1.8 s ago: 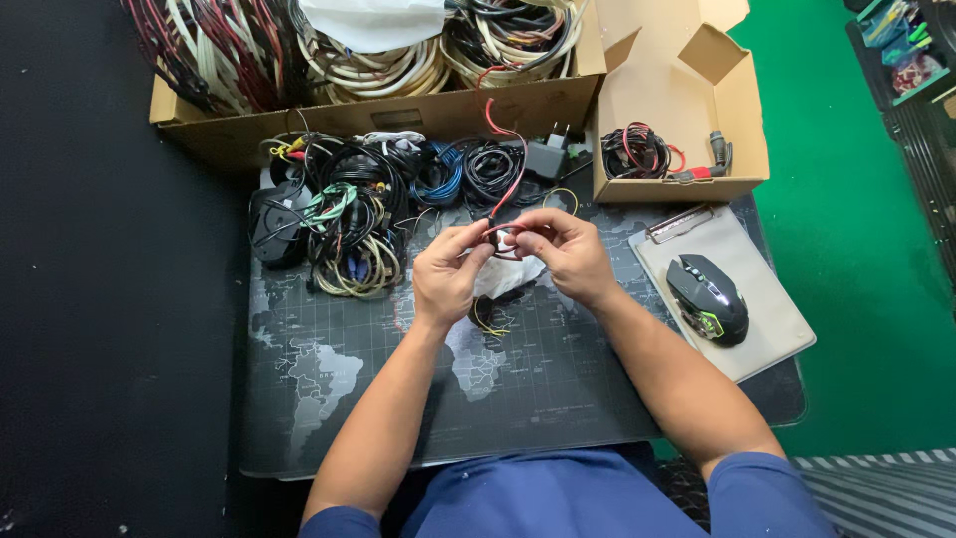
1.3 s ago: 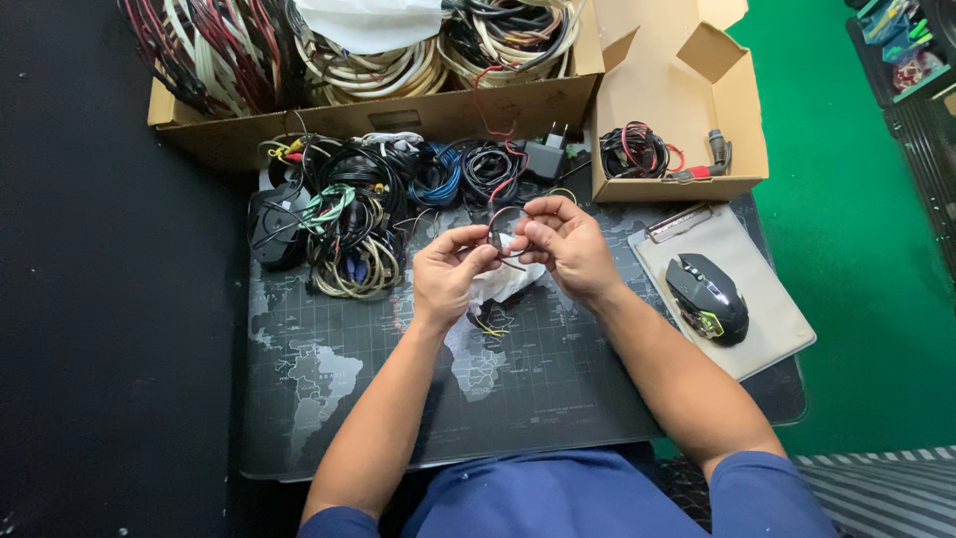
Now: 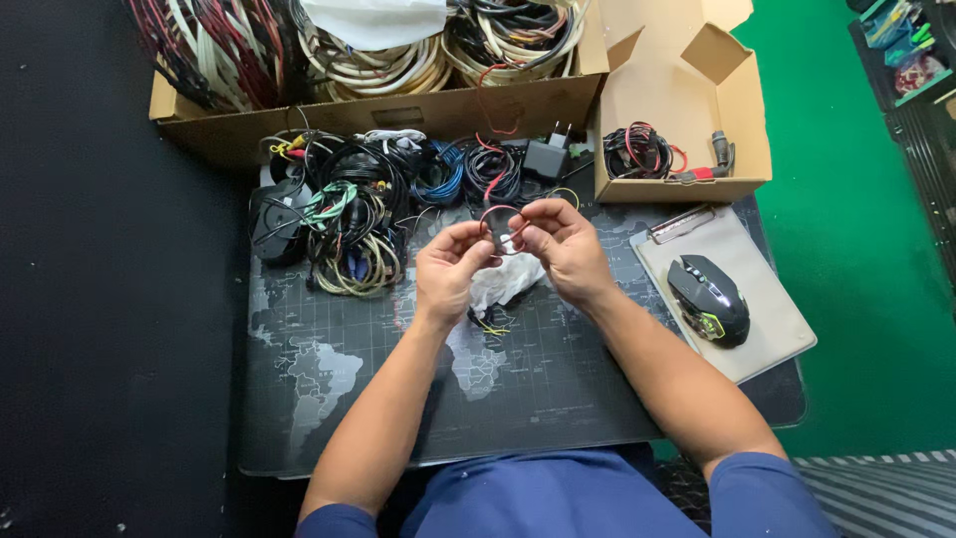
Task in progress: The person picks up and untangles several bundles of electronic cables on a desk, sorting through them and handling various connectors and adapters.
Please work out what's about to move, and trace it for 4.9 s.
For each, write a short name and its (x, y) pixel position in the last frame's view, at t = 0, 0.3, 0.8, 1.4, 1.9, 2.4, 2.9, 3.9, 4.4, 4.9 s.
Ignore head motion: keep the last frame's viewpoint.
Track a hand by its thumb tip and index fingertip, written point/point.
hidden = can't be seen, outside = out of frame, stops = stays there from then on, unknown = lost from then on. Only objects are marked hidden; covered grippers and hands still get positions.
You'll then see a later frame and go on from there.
short red and black cable with connector: (497, 223) (496, 226) (491, 238) stops
left hand: (486, 244)/(485, 226) (490, 249)/(494, 235) (506, 258)/(506, 251) (499, 256)/(496, 234) (476, 244)/(486, 231) (485, 246)/(492, 231) (487, 252)/(496, 233) (490, 247)/(491, 228) (493, 247)/(478, 209) (496, 253)/(479, 211)
right hand: (528, 231)/(526, 213) (525, 233)/(522, 214) (512, 243)/(510, 224) (520, 235)/(508, 221) (526, 229)/(511, 221) (530, 223)/(516, 204) (518, 240)/(509, 238) (516, 244)/(503, 249) (516, 238)/(506, 229) (518, 237)/(510, 223)

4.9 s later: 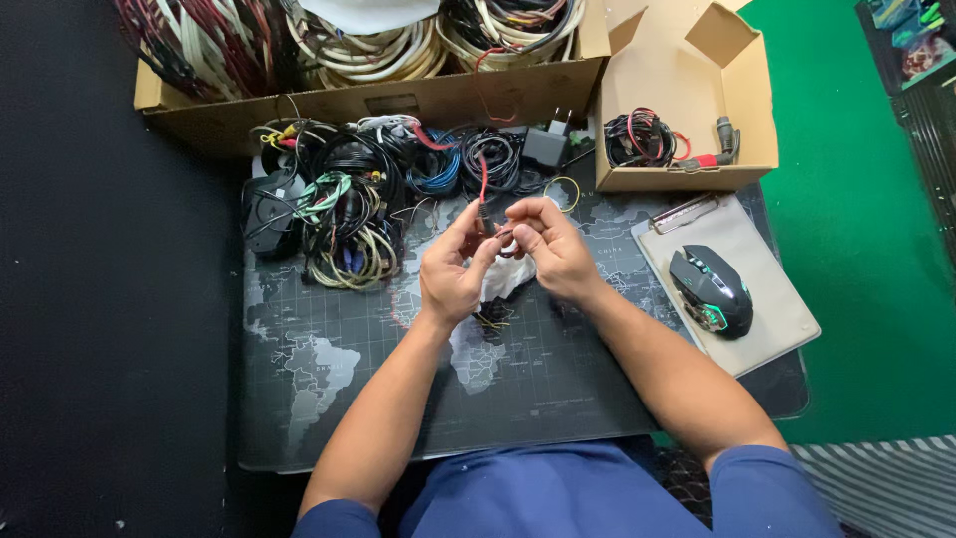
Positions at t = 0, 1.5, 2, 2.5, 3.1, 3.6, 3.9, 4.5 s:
short red and black cable with connector: (494, 232) (511, 227) (497, 219) (518, 220) (550, 213) (664, 160) (651, 169) (560, 201)
crumpled white wipe: (506, 273) (506, 273) (506, 273) (506, 273) (485, 279) (492, 259) (478, 208) (461, 199)
left hand: (497, 245)/(480, 202) (501, 247)/(504, 226) (479, 236)/(483, 214) (500, 251)/(494, 217) (494, 248)/(490, 237) (491, 276)/(481, 244) (475, 230)/(455, 197) (510, 258)/(504, 215)
right hand: (519, 229)/(511, 215) (522, 229)/(526, 201) (515, 236)/(509, 220) (527, 224)/(524, 211) (565, 201)/(561, 197) (670, 159)/(672, 152) (648, 164)/(651, 160) (576, 191)/(570, 185)

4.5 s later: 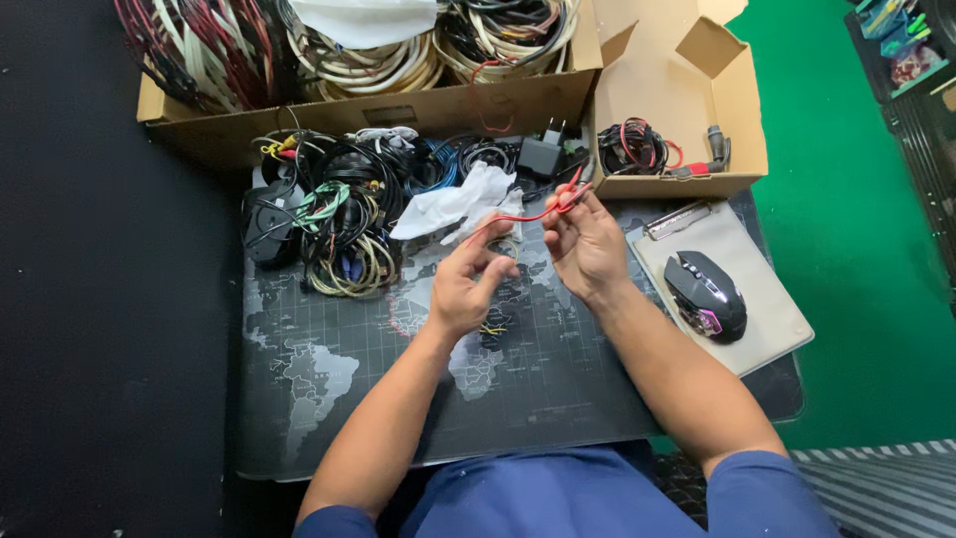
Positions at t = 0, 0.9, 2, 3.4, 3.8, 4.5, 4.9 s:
short red and black cable with connector: (556, 208) (523, 241) (496, 228) (511, 215) (506, 220) (497, 227) (492, 234)
left hand: (507, 264)/(501, 222) (522, 286)/(523, 270) (488, 250)/(483, 240) (478, 244)/(482, 231) (478, 245)/(479, 232) (472, 239)/(469, 226) (478, 246)/(472, 238)
right hand: (571, 198)/(566, 192) (523, 229)/(521, 222) (512, 246)/(510, 229) (527, 226)/(528, 213) (521, 234)/(520, 219) (511, 243)/(510, 226) (512, 247)/(507, 233)

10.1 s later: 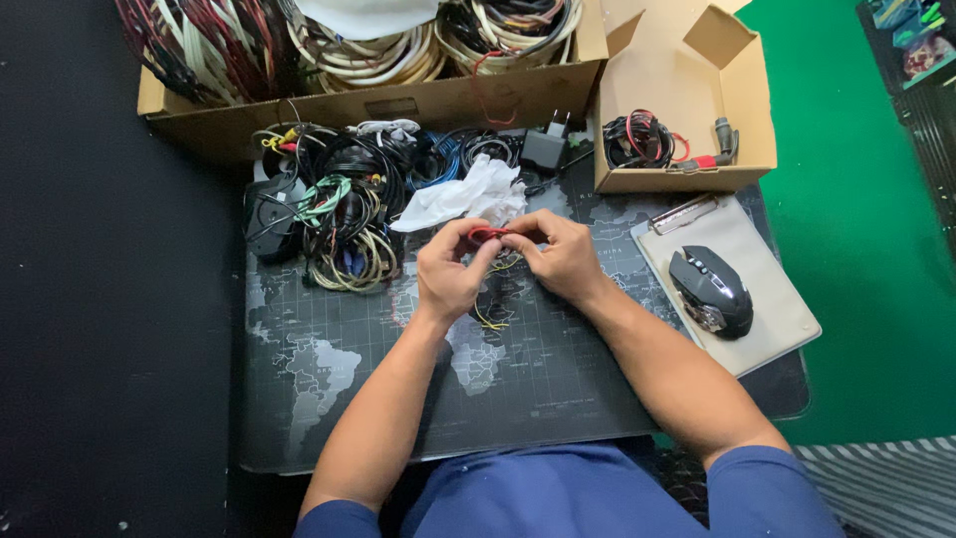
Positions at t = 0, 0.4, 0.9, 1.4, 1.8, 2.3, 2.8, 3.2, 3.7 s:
short red and black cable with connector: (488, 235) (487, 233) (485, 233) (491, 246) (491, 248) (494, 246) (503, 256) (504, 252) (500, 239)
left hand: (495, 245)/(488, 226) (483, 237)/(475, 216) (489, 241)/(482, 220) (503, 251)/(499, 234) (497, 245)/(497, 228) (488, 239)/(493, 230) (497, 249)/(500, 237) (499, 249)/(503, 241) (493, 246)/(488, 221)

